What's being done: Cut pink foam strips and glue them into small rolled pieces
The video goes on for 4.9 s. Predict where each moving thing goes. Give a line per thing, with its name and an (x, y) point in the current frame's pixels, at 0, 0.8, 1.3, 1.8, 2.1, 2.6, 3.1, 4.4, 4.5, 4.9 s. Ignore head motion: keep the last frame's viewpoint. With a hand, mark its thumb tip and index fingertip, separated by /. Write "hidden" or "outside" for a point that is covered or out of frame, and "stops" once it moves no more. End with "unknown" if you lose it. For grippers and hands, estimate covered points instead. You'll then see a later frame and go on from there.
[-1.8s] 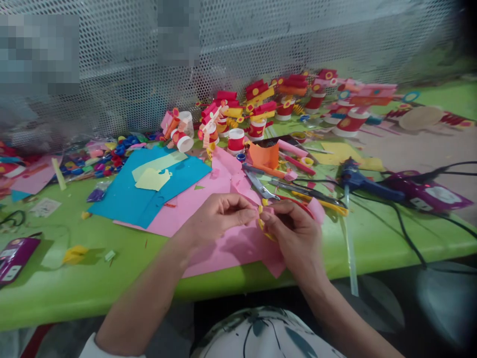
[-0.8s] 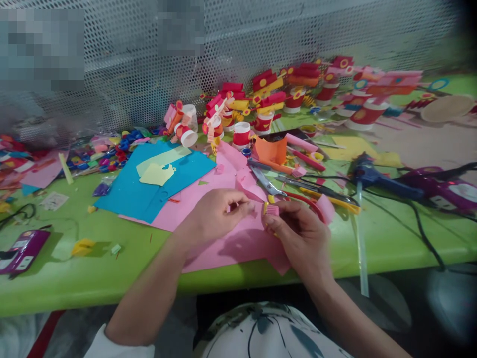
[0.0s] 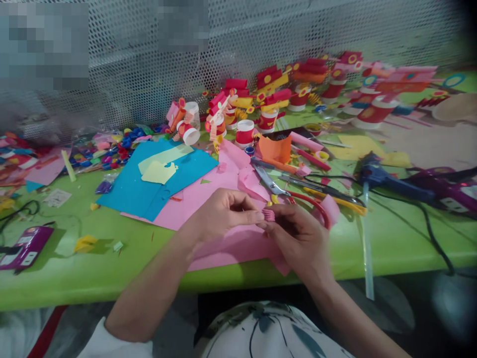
small pink foam roll: (269, 215) (269, 212) (268, 210) (268, 204) (275, 207) (255, 196) hidden hidden hidden hidden
left hand: (272, 216)/(262, 220) (273, 212)/(267, 209) (276, 220)/(275, 210) (273, 209)/(269, 202) (276, 212)/(274, 202) (255, 197)/(252, 193) (228, 163)/(228, 163) (218, 160)/(219, 161) (215, 157)/(214, 158) (225, 160)/(220, 163)
right hand: (259, 217)/(265, 213) (260, 215)/(265, 212) (270, 210)/(267, 215) (269, 211)/(265, 204) (273, 213)/(273, 203) (279, 219)/(272, 208) (281, 230)/(280, 235) (290, 233)/(285, 239) (295, 231)/(294, 246) (298, 229)/(303, 252)

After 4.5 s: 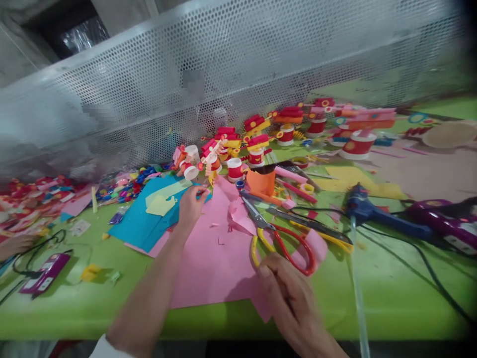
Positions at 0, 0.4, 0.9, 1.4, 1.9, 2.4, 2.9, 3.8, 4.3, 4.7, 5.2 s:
left hand: (207, 192)/(207, 192) (215, 194)/(214, 196) (211, 196)/(215, 194) (228, 209)/(233, 208) (259, 268)/(248, 270) (266, 260)/(255, 267) (267, 258)/(250, 265) (277, 311)/(254, 301) (271, 285)/(275, 294) (268, 296)/(286, 290) (273, 319)/(269, 291)
right hand: (264, 267)/(263, 283) (267, 265)/(272, 291) (264, 265)/(255, 261) (257, 265)/(253, 266) (253, 257)/(268, 275) (261, 255)/(271, 271) (259, 262)/(257, 259) (258, 280)/(267, 295) (265, 269)/(269, 292) (267, 277)/(253, 276) (261, 275)/(265, 285)

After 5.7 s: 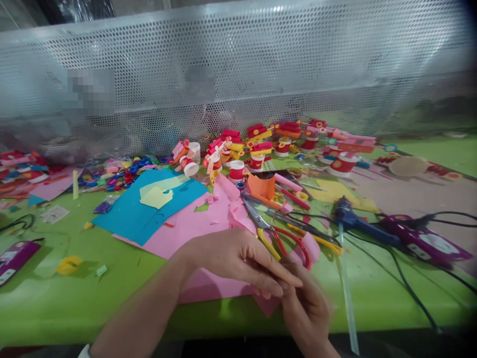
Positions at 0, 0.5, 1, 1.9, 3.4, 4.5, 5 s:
blue foam sheet with cutouts: hidden hidden (191, 191) (192, 186) (195, 162) (214, 193) (214, 193)
left hand: (287, 316)/(309, 293) (295, 289)/(285, 278) (190, 197)/(190, 184) (181, 193)/(183, 196) (179, 173)/(183, 176) (163, 220)/(161, 212) (165, 217)/(167, 215)
right hand: (279, 275)/(273, 287) (279, 275)/(269, 266) (269, 263)/(258, 270) (266, 265)/(258, 271) (266, 266)/(258, 271) (265, 265)/(260, 274) (267, 267)/(261, 274)

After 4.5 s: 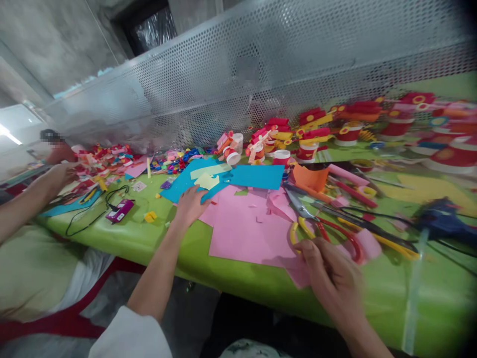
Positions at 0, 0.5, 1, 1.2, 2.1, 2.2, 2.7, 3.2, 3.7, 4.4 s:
large pink foam sheet: (252, 231) (252, 231) (252, 231) (252, 231) (251, 228) (249, 228) (245, 240) (246, 225) (248, 228) (248, 229)
left hand: (209, 199)/(207, 193) (210, 198)/(211, 197) (214, 199)/(213, 194) (213, 197)/(214, 198) (203, 183)/(202, 187) (204, 184)/(202, 188) (200, 183)/(198, 187) (205, 186)/(203, 192) (210, 188)/(209, 193) (214, 194)/(214, 200)
right hand: (303, 243)/(297, 252) (305, 246)/(299, 252) (304, 246)/(297, 252) (304, 245)/(297, 252) (270, 254)/(266, 244) (260, 258)/(256, 244) (257, 274)/(254, 268) (276, 251)/(271, 254) (275, 253)/(260, 251) (280, 255)/(262, 250)

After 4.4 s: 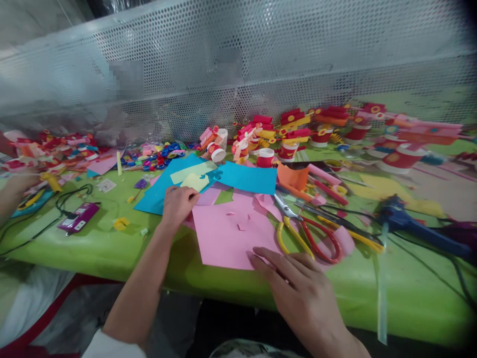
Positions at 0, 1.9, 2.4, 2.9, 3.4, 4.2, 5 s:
large pink foam sheet: (236, 234) (325, 241) (303, 202) (265, 218) (265, 217) (271, 215) (271, 215)
rectangular blue foam sheet: (204, 186) (207, 188) (209, 191) (209, 189) (209, 185) (215, 191) (220, 196)
left hand: (198, 194)/(198, 200) (207, 198)/(203, 205) (210, 202)/(207, 208) (208, 201)/(206, 208) (207, 199)/(204, 205) (219, 198)/(211, 206) (233, 211)/(228, 217)
right hand: (272, 262)/(253, 257) (328, 236)/(350, 209) (316, 205)/(335, 168) (297, 238)/(281, 216) (304, 242)/(288, 227) (234, 232)/(223, 225) (237, 228)/(224, 225)

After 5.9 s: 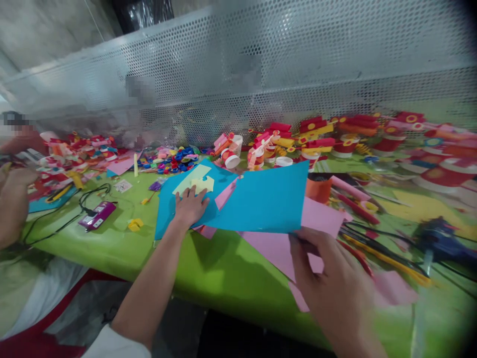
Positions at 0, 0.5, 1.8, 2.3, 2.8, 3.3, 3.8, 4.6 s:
rectangular blue foam sheet: (261, 201) (286, 212) (267, 231) (266, 232) (268, 236) (266, 238) (264, 237) (260, 238)
left hand: (208, 198)/(206, 190) (228, 216)/(229, 189) (228, 259)/(223, 268) (229, 247)/(214, 262) (232, 247)/(207, 257) (232, 246)/(210, 258) (228, 241)/(208, 255) (224, 246)/(203, 258)
right hand: (295, 239)/(292, 235) (328, 268)/(335, 265) (317, 280)/(313, 280) (302, 270)/(307, 255) (311, 272)/(309, 256) (313, 272)/(310, 258) (315, 272)/(311, 259) (313, 286)/(308, 267)

